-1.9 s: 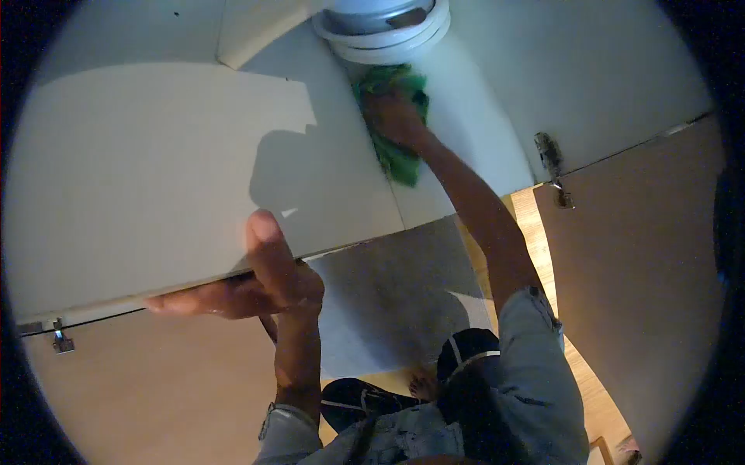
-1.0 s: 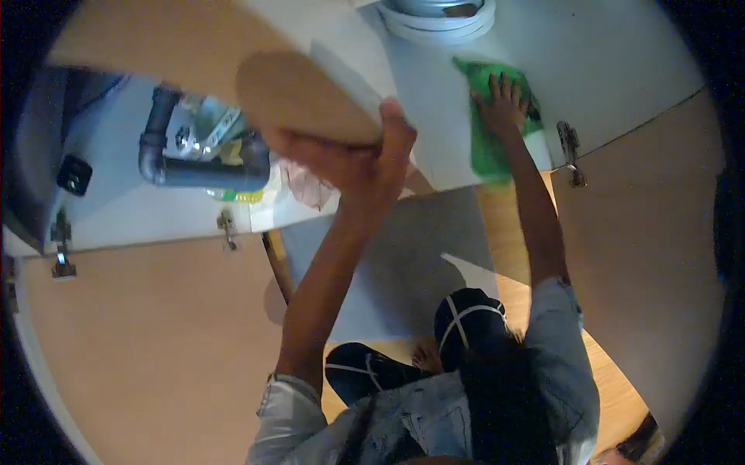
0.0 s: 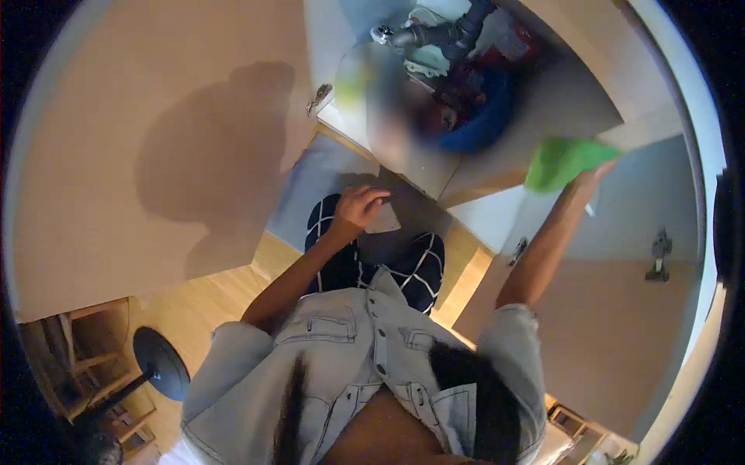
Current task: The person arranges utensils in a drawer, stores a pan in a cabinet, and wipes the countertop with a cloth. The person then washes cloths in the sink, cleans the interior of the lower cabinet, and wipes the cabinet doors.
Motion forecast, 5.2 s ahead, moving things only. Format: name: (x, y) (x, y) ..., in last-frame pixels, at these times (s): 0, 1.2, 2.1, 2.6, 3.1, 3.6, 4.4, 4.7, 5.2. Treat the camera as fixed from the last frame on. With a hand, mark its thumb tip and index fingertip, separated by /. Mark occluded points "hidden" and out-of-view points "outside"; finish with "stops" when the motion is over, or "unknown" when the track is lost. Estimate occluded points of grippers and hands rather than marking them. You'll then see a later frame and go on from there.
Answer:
green cleaning cloth: (562, 163) (419, 174) (420, 178) (392, 149) (387, 142) (380, 129) (376, 130) (363, 118) (356, 107)
pinkish-brown rag: (392, 142) (394, 124) (447, 42) (447, 36) stops
clear plastic tub with yellow soap bottle: (350, 84) (350, 84) (350, 84) (350, 84) (347, 106) (333, 132) (324, 158) stops
left hand: (384, 202)/(389, 190) (390, 135)/(394, 123) (438, 8)/outside (338, 82)/(333, 80) (340, 122)/(331, 121) (323, 153)/(309, 139) (312, 177)/(302, 157) stops
right hand: (614, 139)/(603, 126) (422, 157)/(435, 151) (420, 166)/(427, 160) (378, 147)/(393, 140) (375, 140)/(390, 135) (361, 128)/(372, 118) (358, 127)/(367, 119) (353, 114)/(363, 107) (335, 103)/(341, 94)

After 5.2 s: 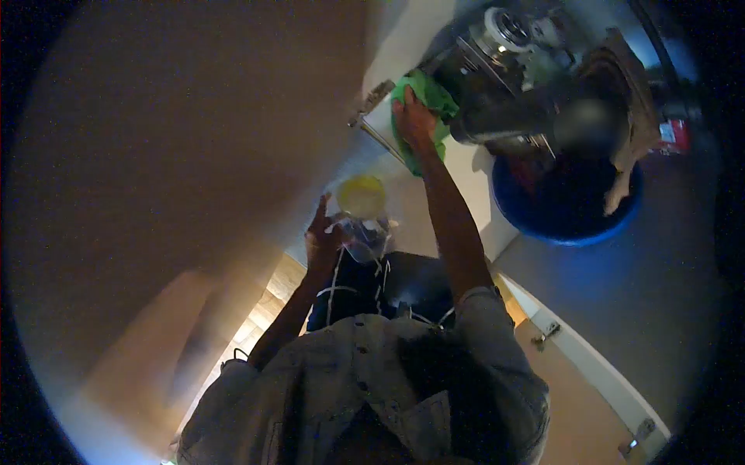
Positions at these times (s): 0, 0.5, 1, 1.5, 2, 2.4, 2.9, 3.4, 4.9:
green cleaning cloth: (425, 114) (477, 209) (481, 204) (464, 186) (421, 122) (401, 141) (427, 139) (467, 171) (385, 41)
clear plastic tub with yellow soap bottle: (363, 212) (366, 211) (370, 216) (373, 218) (370, 216) (364, 220) (350, 228) (397, 161) (424, 93)
left hand: (339, 229)/(326, 197) (342, 229)/(329, 196) (350, 235)/(337, 203) (353, 233)/(335, 199) (342, 232)/(326, 199) (334, 239)/(320, 205) (325, 246)/(307, 215) (373, 190)/(354, 163) (384, 244)/(370, 207)
right hand: (395, 102)/(406, 86) (464, 191)/(486, 188) (464, 201)/(486, 189) (455, 179)/(478, 168) (388, 104)/(408, 84) (379, 149)/(373, 128) (411, 145)/(429, 127) (458, 196)/(465, 174) (397, 19)/(415, 16)

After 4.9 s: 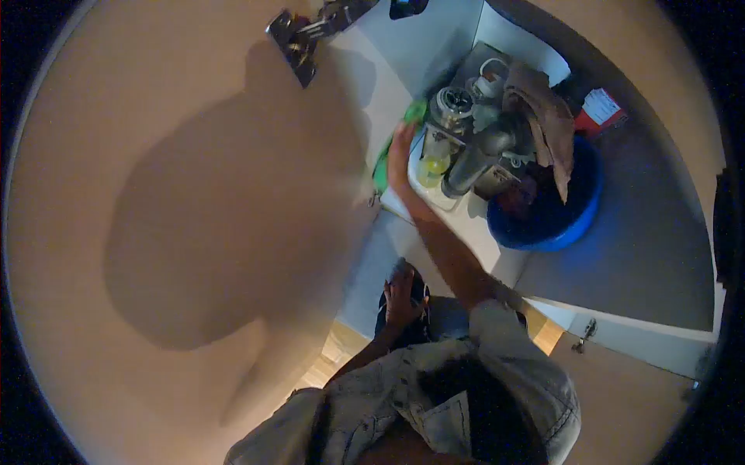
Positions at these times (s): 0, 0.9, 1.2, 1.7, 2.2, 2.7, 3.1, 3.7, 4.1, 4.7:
green cleaning cloth: (396, 142) (425, 76) (433, 73) (389, 191) (385, 223) (364, 261) (335, 264) (377, 249) (418, 244) (443, 234)
wooden cabinet door with metal hasp: (180, 227) (180, 227) (180, 227) (180, 227) (180, 227) (202, 341) (179, 314) (207, 325) (210, 310) (208, 296)
left hand: (425, 297)/(409, 269) (419, 292)/(406, 268) (419, 288)/(408, 267) (401, 318)/(394, 301) (293, 395)/(293, 394) (186, 460)/(182, 421) (220, 435)/(190, 417) (249, 458)/(223, 449) (248, 460)/(223, 454) (241, 457)/(216, 451)
right hand: (400, 125)/(411, 117) (454, 2)/(455, 11) outside (391, 166)/(399, 158) (381, 209)/(383, 206) (361, 236)/(358, 214) (324, 210)/(340, 174) (373, 226)/(377, 219) (419, 240)/(423, 238) (442, 232)/(451, 224)

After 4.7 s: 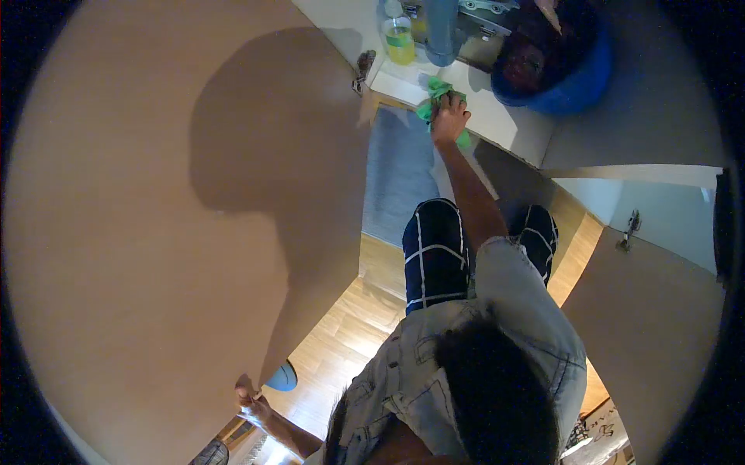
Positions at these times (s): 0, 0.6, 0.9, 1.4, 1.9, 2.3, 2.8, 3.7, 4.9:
green cleaning cloth: (440, 107) (487, 114) (474, 106) (468, 106) (516, 192) (544, 357) (550, 349) (543, 312) (650, 303)
wooden cabinet door with metal hasp: (186, 209) (180, 203) (176, 208) (185, 205) (194, 210) (195, 224) (534, 316) (669, 351) (604, 142)
wooden cabinet door with latch catch: (643, 325) (643, 325) (643, 325) (643, 325) (643, 325) (643, 325) (693, 295) (691, 272) hidden
left hand: (241, 385)/(221, 382) (235, 384)/(215, 380) (237, 390)/(216, 387) (240, 390)/(219, 389) (223, 389)/(204, 375) outside/(129, 458) unknown
right hand: (438, 106)/(446, 95) (481, 136)/(483, 116) (440, 110)/(440, 93) (456, 127)/(465, 103) (531, 192)/(535, 182) (549, 363)/(555, 344) (557, 353)/(570, 333) (552, 311)/(575, 288) (678, 290)/(684, 280)

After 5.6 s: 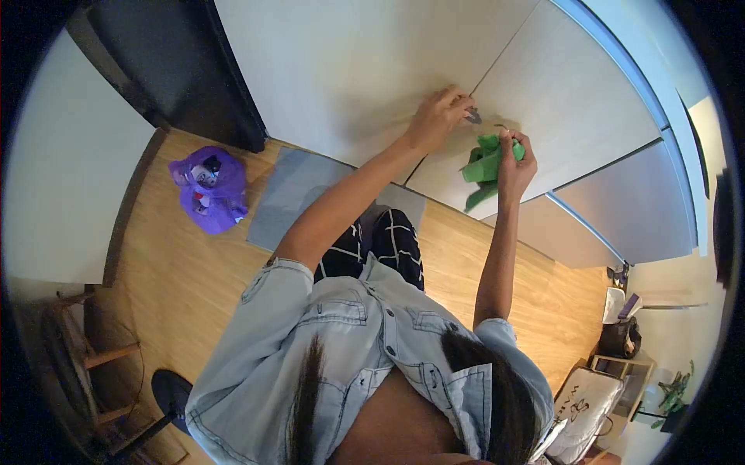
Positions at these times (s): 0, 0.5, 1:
green cleaning cloth: (487, 166) (463, 158) (462, 152)
right hand: (506, 131)/(506, 136) (483, 122)/(486, 125) (484, 116)/(486, 119)

